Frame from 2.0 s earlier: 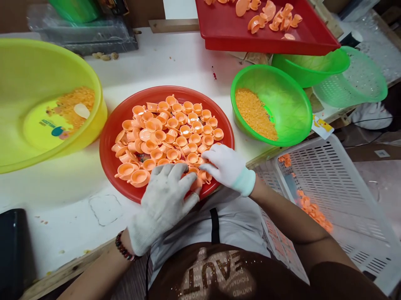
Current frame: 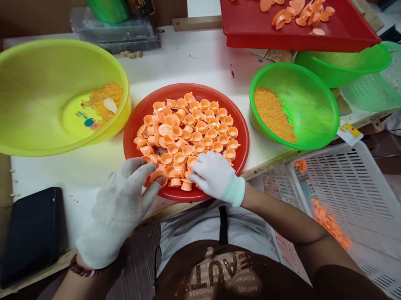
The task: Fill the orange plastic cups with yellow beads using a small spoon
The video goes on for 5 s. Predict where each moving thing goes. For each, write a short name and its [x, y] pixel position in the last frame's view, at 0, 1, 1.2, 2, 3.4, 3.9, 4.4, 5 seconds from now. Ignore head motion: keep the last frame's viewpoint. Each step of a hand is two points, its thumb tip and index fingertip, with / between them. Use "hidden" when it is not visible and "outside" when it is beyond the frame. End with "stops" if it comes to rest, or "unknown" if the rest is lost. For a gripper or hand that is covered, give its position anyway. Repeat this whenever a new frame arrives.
small orange plastic cup: hidden [184, 166] [235, 9] hidden hidden hidden hidden hidden
left hand: [160, 176]/[155, 167] [152, 179]/[149, 177] [138, 172]/[134, 167] [149, 136]/[146, 137] [153, 113]/[156, 113] [157, 111]/[160, 114] [141, 139]/[144, 137] [140, 141]/[145, 142]
right hand: [189, 176]/[199, 175] [178, 154]/[179, 145] [251, 51]/[241, 18] [188, 82]/[180, 87] outside/[227, 6] [169, 103]/[172, 107] [171, 116]/[171, 121] [170, 130]/[171, 134]

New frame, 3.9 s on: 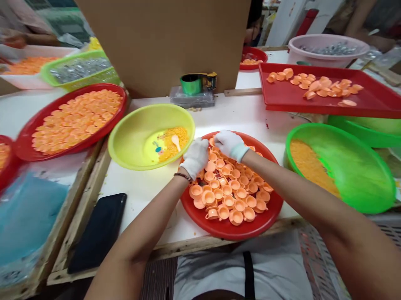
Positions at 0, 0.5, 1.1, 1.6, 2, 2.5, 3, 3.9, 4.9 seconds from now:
small orange plastic cup: [208, 197] [208, 197] [208, 197] [208, 197] [208, 197] [211, 197] [231, 168] [308, 84] hidden
left hand: [206, 148]/[206, 149] [194, 167]/[194, 166] [192, 169]/[193, 170] [192, 173]/[193, 176] [192, 167]/[196, 164] [192, 172]/[193, 173] [198, 196]/[202, 187] [192, 183]/[191, 182] [200, 184]/[198, 184]
right hand: [216, 143]/[216, 145] [215, 153]/[214, 156] [213, 164]/[213, 166] [207, 172]/[207, 174] [210, 178]/[213, 183] [207, 196]/[203, 195] [232, 168]/[229, 171] [279, 111]/[278, 99] [234, 158]/[235, 165]

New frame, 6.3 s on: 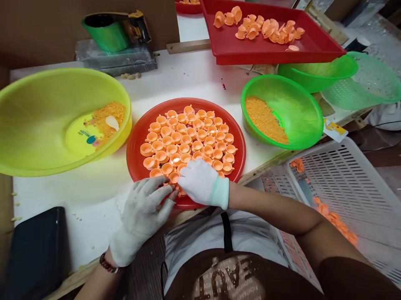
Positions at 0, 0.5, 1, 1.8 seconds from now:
left hand: [172, 191]/[170, 191] [195, 206]/[198, 186] [173, 195]/[172, 167] [97, 145]/[88, 131]
right hand: [182, 185]/[186, 185] [230, 160]/[224, 145] [240, 141]/[231, 124] [237, 154]/[235, 136]

